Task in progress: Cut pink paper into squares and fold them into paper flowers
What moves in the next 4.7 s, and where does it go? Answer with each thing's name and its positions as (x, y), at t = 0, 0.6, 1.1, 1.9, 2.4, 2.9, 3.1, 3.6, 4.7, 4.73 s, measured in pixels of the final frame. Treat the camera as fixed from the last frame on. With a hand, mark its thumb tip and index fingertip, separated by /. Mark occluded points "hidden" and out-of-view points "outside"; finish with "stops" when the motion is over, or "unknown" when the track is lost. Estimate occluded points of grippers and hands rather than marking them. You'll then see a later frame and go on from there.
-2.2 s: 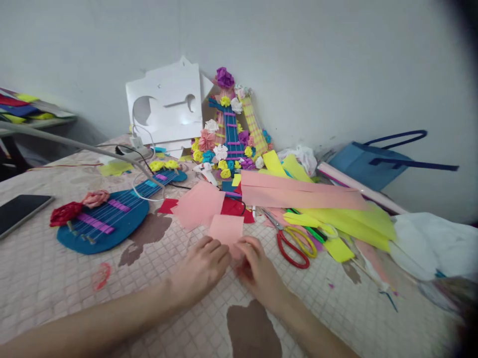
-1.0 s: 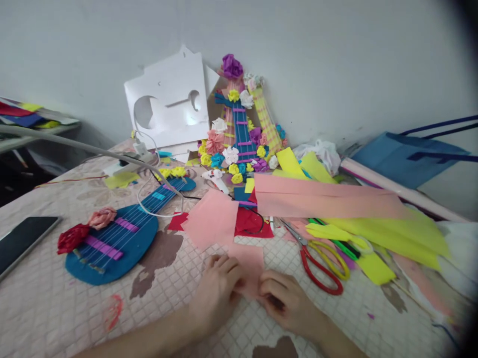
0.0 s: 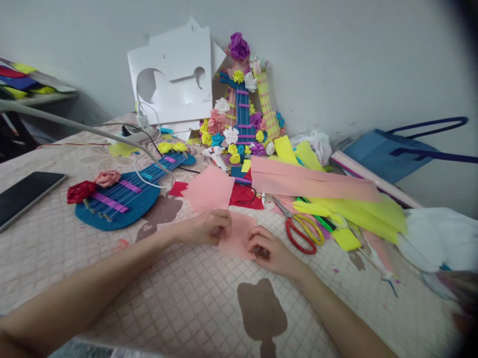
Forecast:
left hand: (217, 236)/(226, 239) (228, 242)/(226, 242) (226, 239)/(226, 241) (227, 238)/(225, 240) (227, 239)/(226, 240) (226, 239)/(226, 239) (227, 239)/(227, 239) (228, 240)/(231, 241) (232, 251)/(230, 242) (232, 248)/(229, 242)
right hand: (258, 256)/(249, 254) (251, 249)/(251, 252) (248, 247)/(249, 251) (244, 243)/(246, 247) (243, 242)/(246, 247) (243, 243)/(246, 247) (243, 243)/(246, 247) (245, 244)/(241, 246) (234, 251)/(240, 245) (234, 251)/(240, 245)

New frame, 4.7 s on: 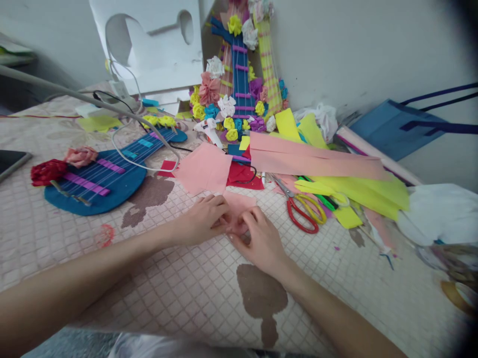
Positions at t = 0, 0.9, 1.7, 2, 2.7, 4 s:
small pink paper square: (237, 211) (239, 209) (238, 208) (235, 213) (236, 216) (245, 222)
left hand: (230, 231)/(227, 225) (233, 232)/(234, 230) (224, 228)/(232, 228) (204, 203)/(210, 200) (220, 220)/(221, 209) (232, 212)/(223, 212)
right hand: (232, 234)/(239, 228) (244, 232)/(243, 222) (240, 240)/(234, 242) (240, 238)/(235, 238) (251, 200)/(248, 193) (264, 203)/(259, 206)

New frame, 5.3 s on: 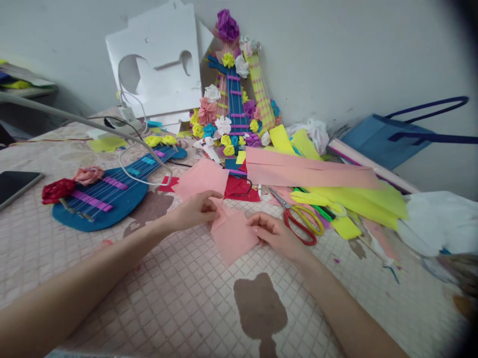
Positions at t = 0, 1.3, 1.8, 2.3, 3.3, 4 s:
left hand: (219, 217)/(224, 201) (217, 244)/(217, 248) (220, 236)/(218, 242) (217, 236)/(219, 241) (220, 241)/(221, 240) (221, 238)/(222, 238)
right hand: (253, 229)/(249, 224) (256, 249)/(243, 245) (247, 243)/(243, 243) (239, 239)/(240, 241) stops

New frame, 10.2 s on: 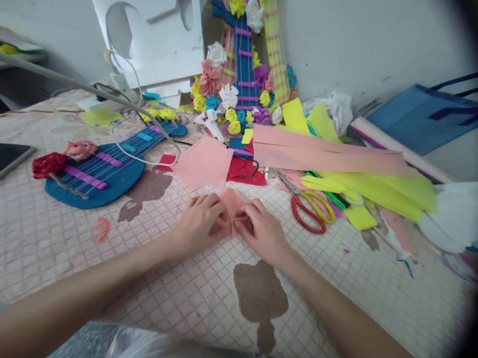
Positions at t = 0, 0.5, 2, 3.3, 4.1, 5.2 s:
left hand: (225, 228)/(224, 222) (227, 229)/(223, 222) (223, 224)/(229, 222) (225, 227)/(228, 219) (226, 215)/(228, 213) (226, 225)/(226, 225)
right hand: (240, 222)/(239, 219) (238, 220)/(239, 220) (240, 226)/(237, 220) (237, 232)/(236, 218) (235, 234)/(236, 218) (257, 216)/(248, 207)

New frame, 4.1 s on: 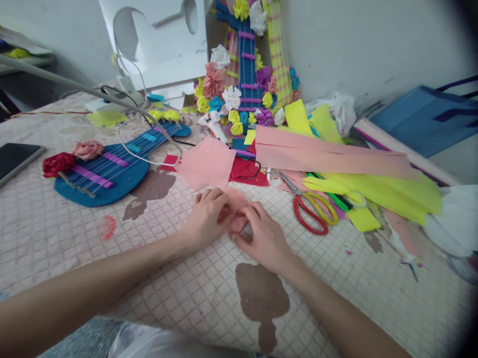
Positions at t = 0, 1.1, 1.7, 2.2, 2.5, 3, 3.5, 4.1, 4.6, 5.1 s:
small pink paper square: (237, 210) (238, 211) (235, 212) (234, 213) (234, 212) (234, 212) (235, 217) (252, 201) (245, 190) (240, 218)
left hand: (228, 214)/(230, 213) (228, 224)/(228, 224) (223, 204)/(224, 206) (220, 204)/(227, 207) (218, 200)/(226, 193) (222, 194)/(220, 197) (230, 201)/(228, 203) (235, 209)/(240, 191) (230, 192)/(225, 193) (227, 208)/(223, 208)
right hand: (237, 233)/(238, 218) (259, 216)/(250, 208) (258, 212)/(255, 208) (257, 215)/(242, 208) (262, 206)/(252, 201) (263, 203)/(257, 202) (258, 203)/(254, 203) (266, 193)/(268, 199) (271, 201)/(263, 210) (281, 200)/(275, 195)

